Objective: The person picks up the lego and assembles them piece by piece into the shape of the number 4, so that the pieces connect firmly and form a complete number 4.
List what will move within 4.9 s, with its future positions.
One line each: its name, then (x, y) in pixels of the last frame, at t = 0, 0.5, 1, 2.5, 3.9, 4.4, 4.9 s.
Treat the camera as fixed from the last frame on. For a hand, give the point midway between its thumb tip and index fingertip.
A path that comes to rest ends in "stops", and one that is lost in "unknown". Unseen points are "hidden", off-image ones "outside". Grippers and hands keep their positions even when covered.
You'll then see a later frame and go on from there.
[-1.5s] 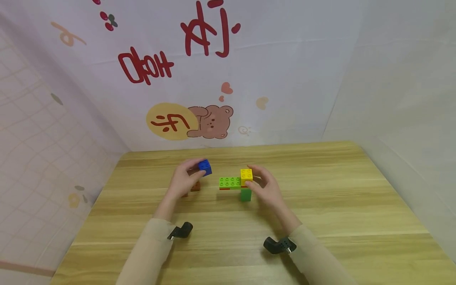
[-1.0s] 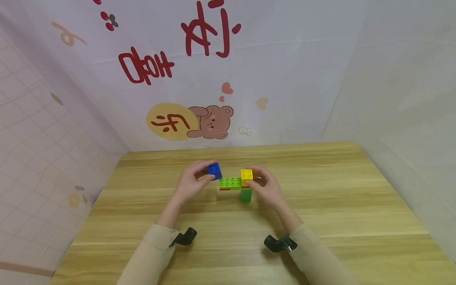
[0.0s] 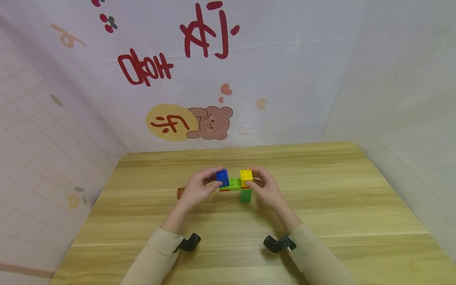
left hand: (224, 177) (224, 177) (227, 176) (227, 174) (197, 171) (186, 178) (184, 189)

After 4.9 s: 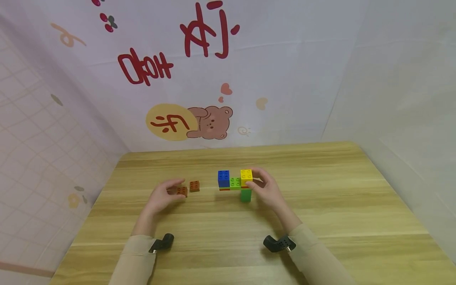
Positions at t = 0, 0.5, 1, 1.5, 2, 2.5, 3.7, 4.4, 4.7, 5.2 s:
brown lego brick: (182, 192) (182, 192) (182, 192) (186, 185) (202, 172) (220, 167) (247, 170) stops
left hand: (184, 189) (184, 191) (183, 193) (188, 185) (203, 172) (223, 168) (249, 171) stops

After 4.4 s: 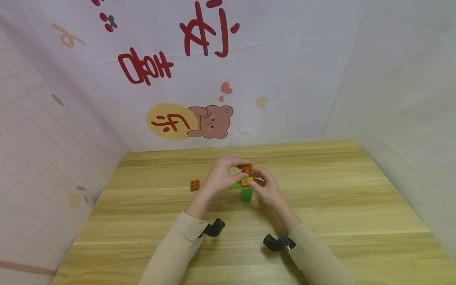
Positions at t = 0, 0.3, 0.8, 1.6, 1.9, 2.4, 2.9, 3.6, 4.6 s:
left hand: (250, 170) (250, 170) (250, 170) (250, 171) (250, 171) (245, 168) (225, 164) (202, 170) (195, 183)

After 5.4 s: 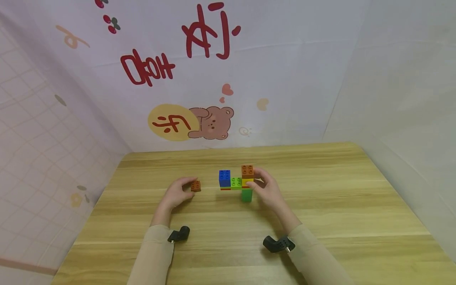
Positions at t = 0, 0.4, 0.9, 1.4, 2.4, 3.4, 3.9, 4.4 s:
brown lego brick: (196, 186) (198, 187) (205, 176) (214, 169) (224, 171) stops
left hand: (195, 187) (197, 187) (204, 176) (213, 168) (226, 172) (228, 176) stops

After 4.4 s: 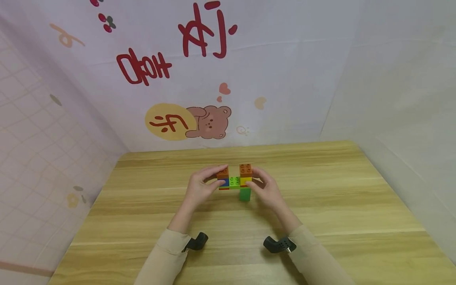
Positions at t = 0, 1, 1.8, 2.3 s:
green and yellow lego assembly: (242, 184) (244, 187) (247, 191) (248, 193)

